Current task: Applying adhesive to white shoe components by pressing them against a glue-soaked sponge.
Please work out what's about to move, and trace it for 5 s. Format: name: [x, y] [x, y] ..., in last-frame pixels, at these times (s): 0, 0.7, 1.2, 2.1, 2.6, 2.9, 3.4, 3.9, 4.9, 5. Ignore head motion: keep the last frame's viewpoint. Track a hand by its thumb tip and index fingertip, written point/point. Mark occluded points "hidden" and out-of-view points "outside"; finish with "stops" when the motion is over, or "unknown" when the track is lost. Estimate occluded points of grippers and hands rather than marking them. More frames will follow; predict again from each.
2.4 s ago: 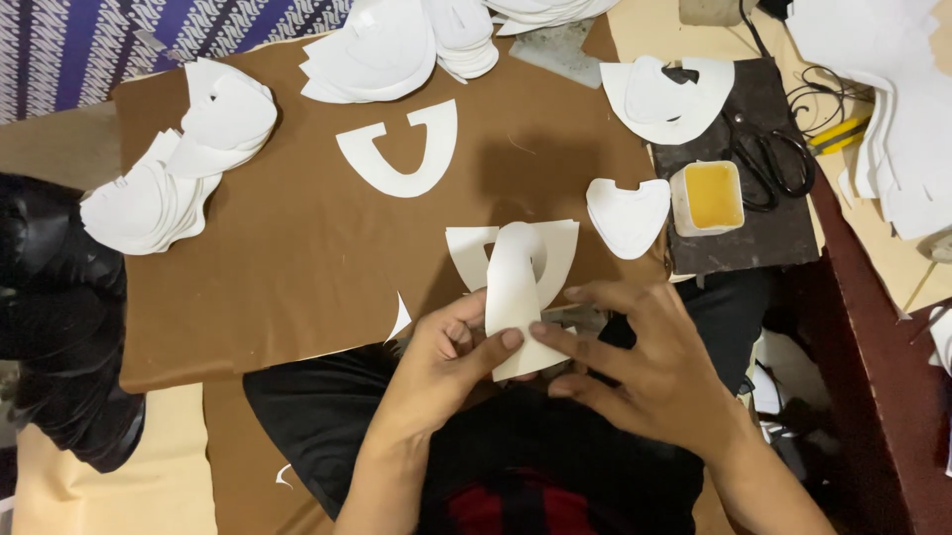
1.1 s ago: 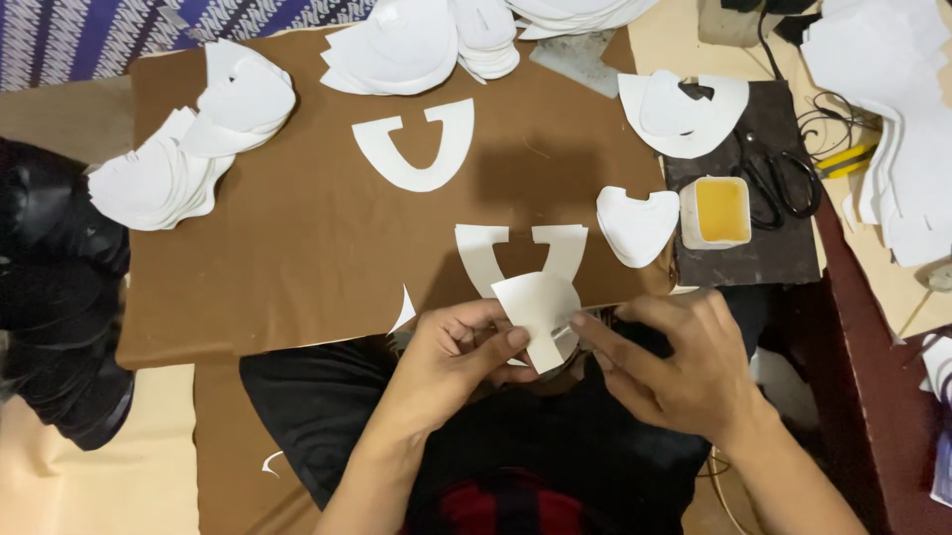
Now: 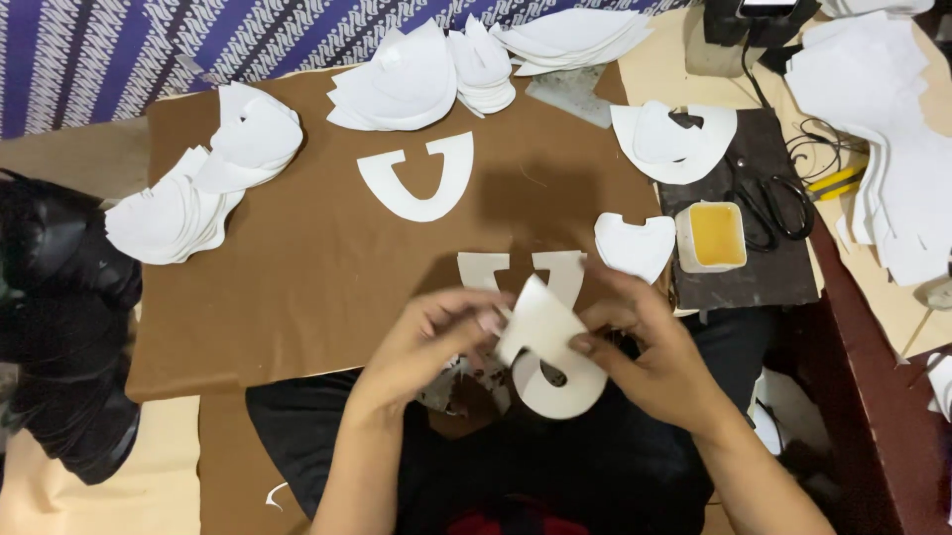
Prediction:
white U-shaped shoe piece: [553, 351] [545, 220] [538, 197] stops
white U-shaped shoe piece: [483, 282] [483, 282] [483, 282] [483, 282] [483, 282] [483, 282] [483, 282] [483, 282] [534, 357] [541, 380]
left hand: [500, 318]/[512, 310] [512, 204]/[484, 186] [515, 187]/[492, 177] [490, 307]/[476, 281] [488, 278]/[477, 251] [485, 276]/[476, 236] [481, 271]/[476, 269] [486, 274]/[480, 263] [526, 320]/[527, 311] [532, 332]/[537, 320]
right hand: [579, 348]/[595, 260] [590, 194]/[633, 140] [573, 174]/[611, 118] [650, 268]/[658, 237] [689, 254]/[714, 240] [732, 254]/[744, 221] [703, 299]/[722, 270] [714, 300]/[742, 268] [649, 357]/[642, 314] [612, 383]/[598, 323]

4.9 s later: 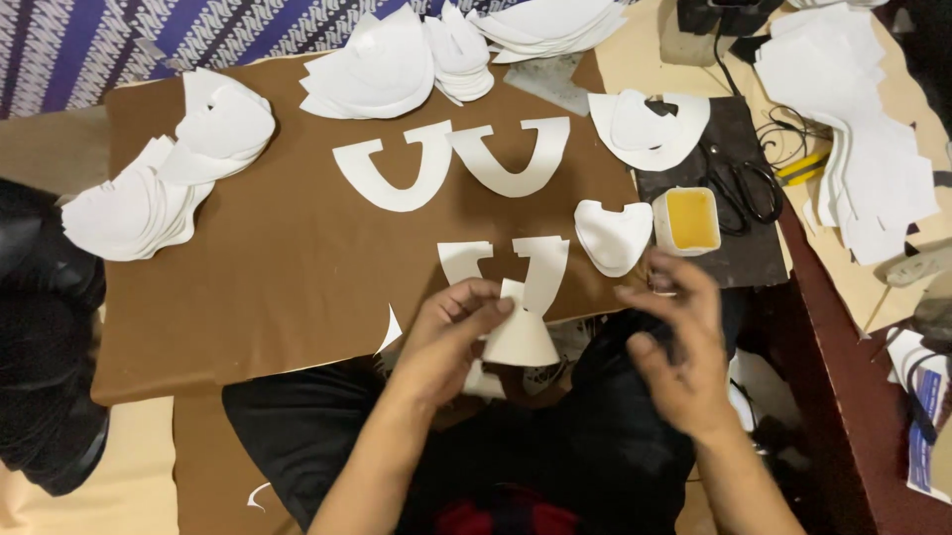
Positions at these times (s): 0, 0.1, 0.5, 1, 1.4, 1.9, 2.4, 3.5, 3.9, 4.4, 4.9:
white U-shaped shoe piece: [519, 336] [527, 357] [543, 324] [558, 335] [543, 353] [539, 333] [536, 342] [529, 343] [523, 338] [528, 330] [526, 329]
left hand: [510, 304]/[511, 295] [516, 314]/[521, 304] [521, 335]/[523, 321] [525, 333]/[526, 319] [518, 326]/[526, 315] [477, 277]/[518, 273] [514, 321]/[532, 308] [505, 314]/[526, 311] [502, 308]/[515, 290] [517, 324]/[530, 313] [516, 310]/[534, 301]
right hand: [631, 335]/[624, 293] [596, 361]/[581, 303] [581, 368]/[545, 314] [569, 368]/[542, 308] [577, 373]/[542, 326] [559, 339]/[564, 279] [552, 354]/[528, 307] [550, 358]/[542, 323] [541, 368]/[537, 335] [543, 362]/[544, 326] [534, 368]/[532, 331]

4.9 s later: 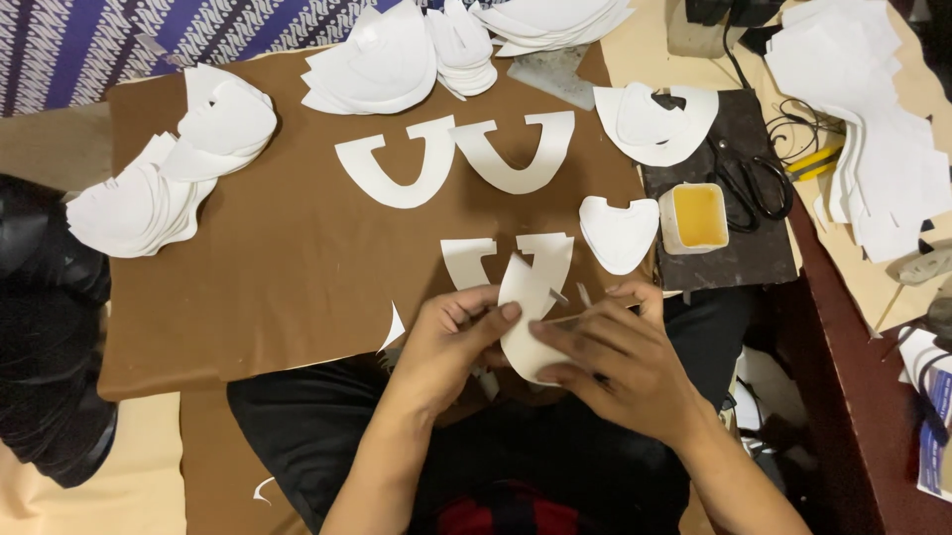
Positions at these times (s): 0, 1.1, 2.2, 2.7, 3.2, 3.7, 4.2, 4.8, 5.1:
white U-shaped shoe piece: [528, 327] [535, 316] [531, 321] [537, 310] [514, 302] [523, 312] [553, 313] [537, 305] [536, 308]
left hand: [516, 308]/[535, 299] [524, 320]/[542, 308] [523, 316]/[536, 304] [530, 334]/[536, 318] [511, 315]/[512, 282] [520, 316]/[526, 281] [552, 327]/[557, 296] [534, 316]/[538, 285] [534, 311]/[539, 279]
right hand: [535, 368]/[533, 331] [546, 370]/[548, 325] [542, 385]/[542, 344] [549, 368]/[563, 328] [671, 251]/[700, 229] [691, 259]/[705, 248] [655, 344]/[597, 295] [603, 379]/[558, 336] [566, 364]/[561, 325]

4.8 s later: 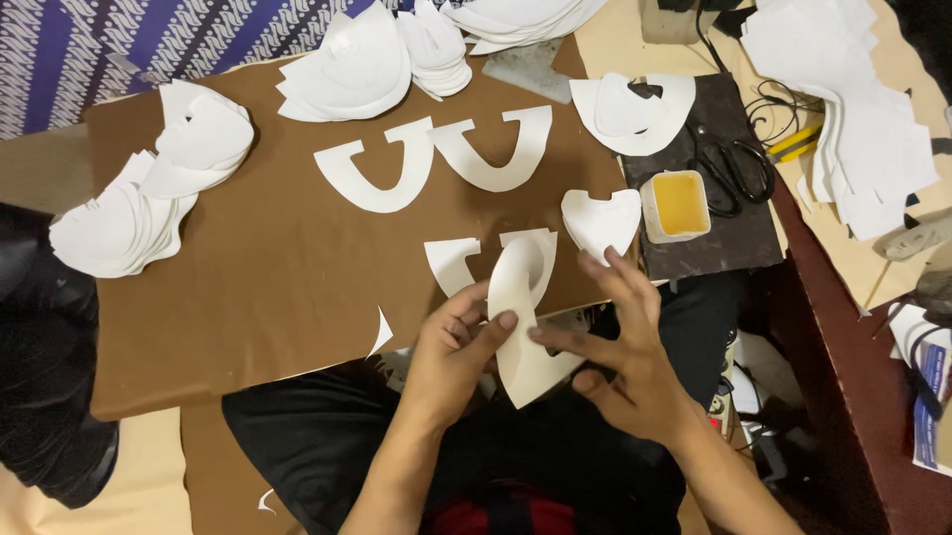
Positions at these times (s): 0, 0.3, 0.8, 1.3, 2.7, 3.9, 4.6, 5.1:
white U-shaped shoe piece: [513, 305] [514, 308] [509, 297] [510, 306] [522, 305] [535, 292] [560, 212] [568, 107]
left hand: [512, 315]/[516, 284] [511, 311]/[517, 278] [511, 322]/[520, 281] [512, 320]/[522, 284] [497, 322]/[508, 323] [426, 257]/[457, 291] [528, 201]/[515, 194] [541, 94]/[523, 66]
right hand: [579, 376]/[534, 335] [546, 363]/[539, 324] [542, 361]/[527, 324] [536, 380]/[523, 326] [538, 382]/[523, 338] [566, 278]/[599, 198] [625, 169]/[674, 103] [622, 79]/[656, 7]

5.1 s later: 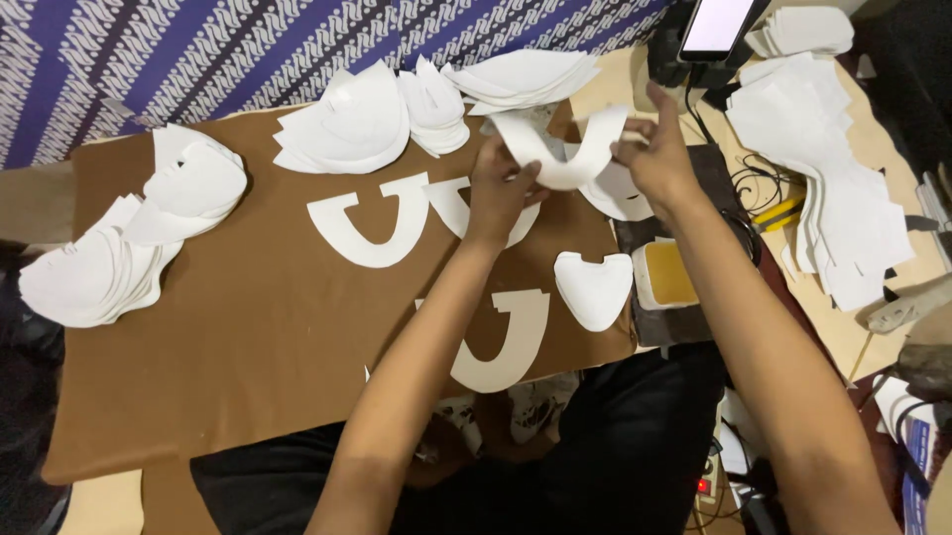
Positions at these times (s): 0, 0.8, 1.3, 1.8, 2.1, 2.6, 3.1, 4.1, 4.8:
white U-shaped shoe piece: [562, 174] [557, 184] [563, 201] stops
white notched heart-shaped shoe piece: [593, 291] [593, 291] [593, 291] [593, 291] [593, 291] [598, 292] [506, 313] [518, 456] [506, 438]
left hand: [537, 163]/[520, 135] [545, 194]/[526, 185] [537, 334]/[533, 324] [600, 309]/[564, 251] [600, 306]/[559, 259] [588, 302]/[559, 262] [542, 296]/[496, 263] [547, 461]/[550, 393] [531, 422]/[529, 367]
right hand: [615, 149]/[647, 86] [623, 151]/[641, 98] [652, 316]/[684, 287] [656, 300]/[670, 285] [666, 324]/[680, 300] [666, 335]/[695, 299] [663, 329]/[704, 307] [583, 445]/[557, 427] [594, 431]/[567, 399]

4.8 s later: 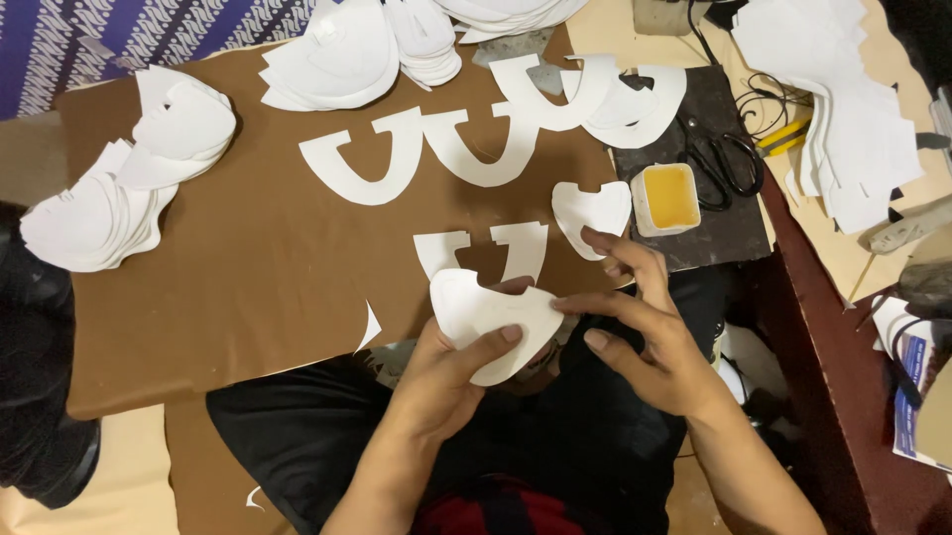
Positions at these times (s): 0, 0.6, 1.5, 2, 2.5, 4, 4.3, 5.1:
white notched heart-shaped shoe piece: [495, 322] [489, 307] [506, 380] [498, 354] [488, 329] [505, 390] [501, 376] [488, 360]
left hand: [524, 329]/[523, 281] [483, 306]/[484, 271] [520, 356]/[534, 358] [505, 328]/[518, 327] [477, 305]/[488, 293] [517, 356]/[518, 349] [503, 336]/[500, 337] [483, 320]/[476, 324]
right hand: [587, 334]/[560, 304] [560, 351]/[563, 291] [552, 357]/[528, 319] [563, 357]/[537, 327] [565, 353]/[546, 313] [543, 348]/[520, 329] [554, 342]/[531, 334] [566, 372]/[560, 359]

